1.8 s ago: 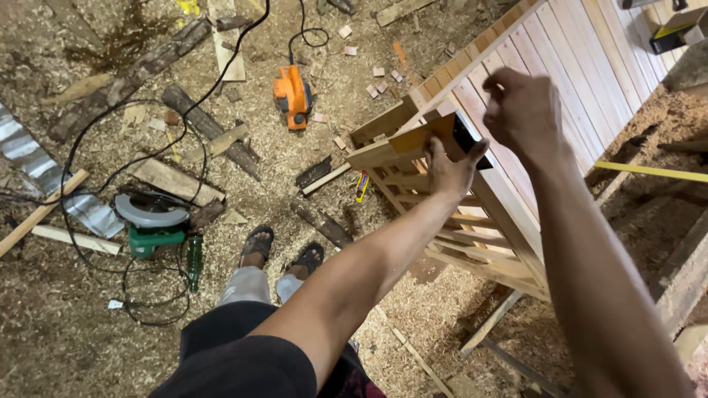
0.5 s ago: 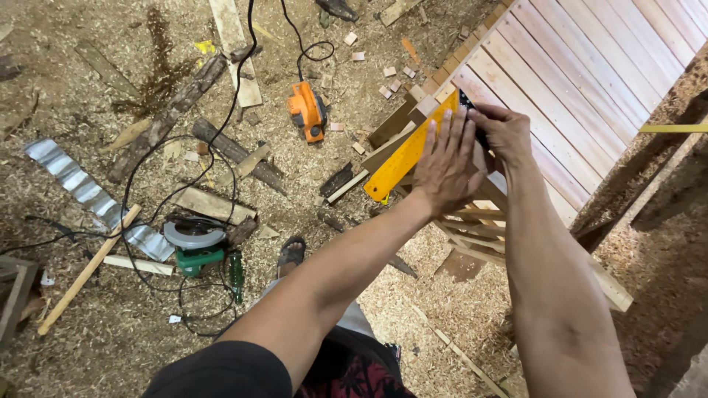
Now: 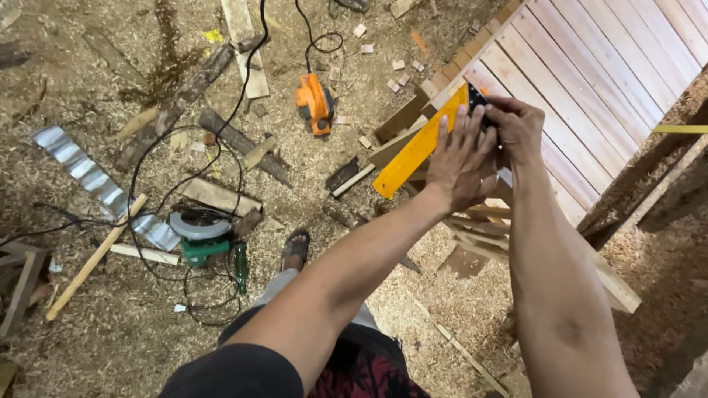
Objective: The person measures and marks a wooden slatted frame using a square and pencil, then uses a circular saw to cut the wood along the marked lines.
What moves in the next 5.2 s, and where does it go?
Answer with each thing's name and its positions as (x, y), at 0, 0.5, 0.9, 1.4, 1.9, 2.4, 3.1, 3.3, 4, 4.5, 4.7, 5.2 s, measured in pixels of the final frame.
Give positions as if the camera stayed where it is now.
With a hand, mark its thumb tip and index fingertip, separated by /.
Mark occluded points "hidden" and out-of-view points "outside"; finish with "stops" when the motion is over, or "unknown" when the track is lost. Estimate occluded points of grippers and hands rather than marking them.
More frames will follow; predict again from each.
yellow try square with black handle: (427, 137) (427, 139) (425, 139) (424, 139) (419, 145) (420, 142) (423, 138) (423, 138) (480, 182) (547, 140) (559, 134) (589, 154)
short orange pencil: (485, 93) (484, 95) (483, 93) (506, 83) (453, 92) (452, 95) hidden hidden (580, 120) (562, 179) (554, 186) (560, 177)
left hand: (495, 166)/(494, 119) (489, 179)/(493, 126) (487, 179)/(489, 126) (479, 187)/(488, 127) (477, 191)/(488, 131) (473, 191)/(486, 132) (475, 190)/(485, 127) (471, 188)/(479, 130) (507, 183)/(507, 153) (538, 159)/(554, 137) (536, 154)/(549, 114) (585, 134)/(588, 82)
right hand: (485, 102)/(483, 93) (483, 102)/(483, 94) (481, 103)/(481, 94) (508, 80)/(509, 77) (468, 75)/(462, 81) (464, 75)/(462, 81) (488, 56)/(489, 59) (497, 71)/(497, 73) (577, 110)/(585, 118) (555, 168)/(567, 161) (553, 169)/(561, 169) (582, 179)/(583, 173)

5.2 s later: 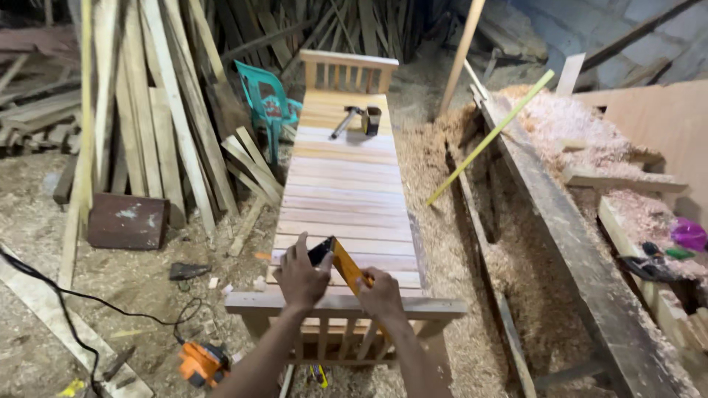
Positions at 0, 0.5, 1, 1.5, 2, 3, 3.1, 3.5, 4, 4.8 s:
yellow try square with black handle: (344, 263) (347, 245) (351, 244) (339, 262) (335, 247) hidden hidden hidden hidden hidden
short orange pencil: (355, 285) (367, 277) (377, 270) (360, 289) hidden hidden hidden hidden hidden hidden
black power cord with black plug: (69, 321) (69, 321) (69, 321) (69, 321) (69, 321) (69, 321) (69, 321) (69, 321) outside (41, 106)
left hand: (331, 257)/(306, 236) (316, 253)/(307, 254) (348, 267)/(339, 265) (341, 288)/(331, 300) (323, 255)/(315, 258) outside outside outside outside outside
right hand: (359, 277)/(361, 272) (390, 256)/(387, 245) (376, 265)/(377, 269) (356, 289)/(362, 291) (340, 260)/(343, 260) (31, 219)/(30, 221) outside outside outside outside

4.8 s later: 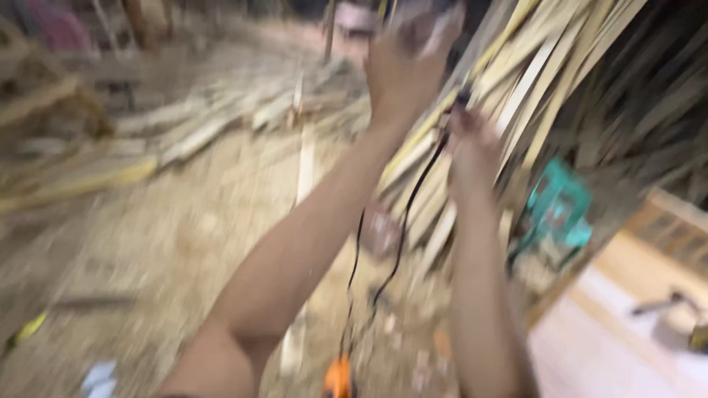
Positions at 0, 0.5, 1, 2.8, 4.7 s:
black power cord with black plug: (434, 157) hidden hidden (150, 303) hidden

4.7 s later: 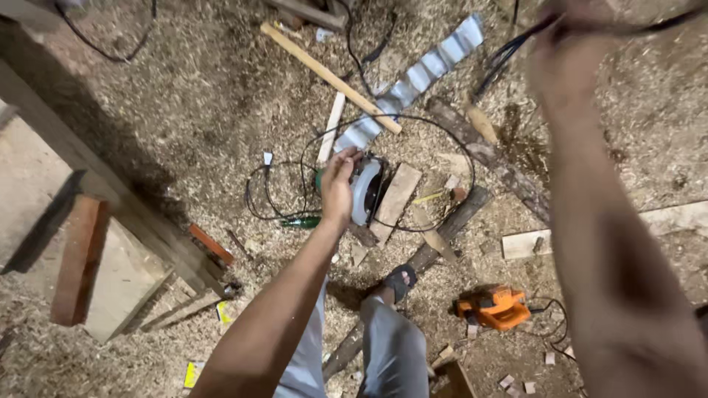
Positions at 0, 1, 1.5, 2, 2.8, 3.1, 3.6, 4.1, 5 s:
black power cord with black plug: hidden (414, 146) (396, 66) stops
black saw cord with white plug: (268, 159) (268, 159) (268, 159) (288, 191) outside outside hidden hidden hidden
left hand: (348, 158)/(356, 147) (322, 163)/(299, 152) (321, 186)/(324, 187) (306, 231)/(297, 223) (456, 267)/(499, 253) outside unknown

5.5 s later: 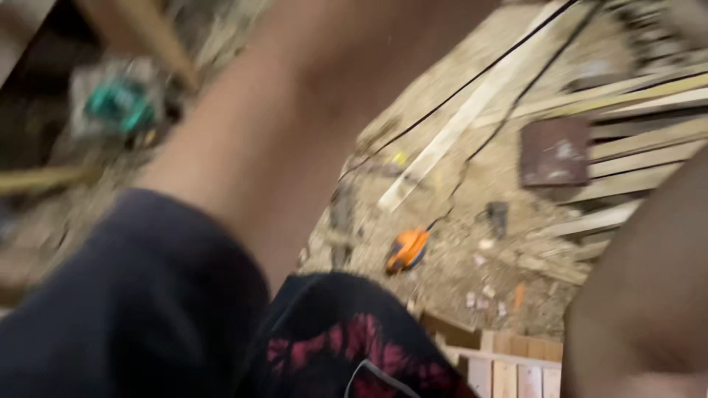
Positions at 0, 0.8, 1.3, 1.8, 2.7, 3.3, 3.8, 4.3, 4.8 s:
green and grey circular saw: (250, 237) (250, 237) (250, 237) (250, 231) (216, 200) (211, 98) (302, 77) (342, 88) (348, 218)

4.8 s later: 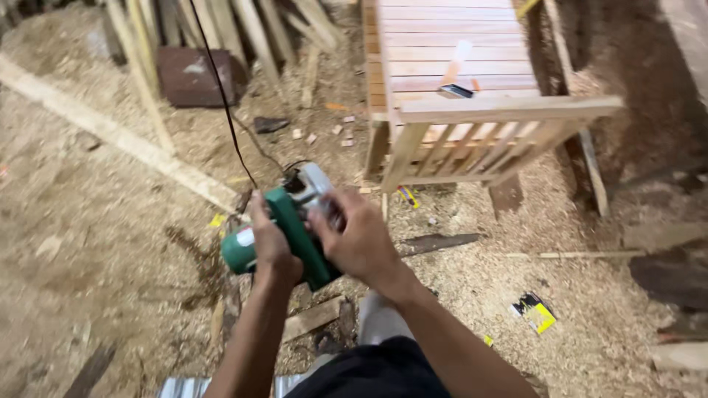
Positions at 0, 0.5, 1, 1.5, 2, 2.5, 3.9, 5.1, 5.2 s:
green and grey circular saw: (285, 229) (493, 198) (642, 192) (639, 145) (586, 136) (578, 142) stops
left hand: (254, 195)/(293, 203) (476, 157)/(503, 166) (660, 142)/(648, 169) (615, 82)/(599, 79) (587, 109)/(572, 91) (553, 112)/(554, 100) (550, 112)/(530, 114) stops
right hand: (315, 217)/(326, 205) (489, 197)/(497, 172) (642, 180)/(633, 173) (639, 149)/(646, 136) (622, 136)/(615, 121) (632, 133)/(618, 127) (668, 117)/(610, 136) (666, 113)/(614, 131) (663, 114)/(614, 131)

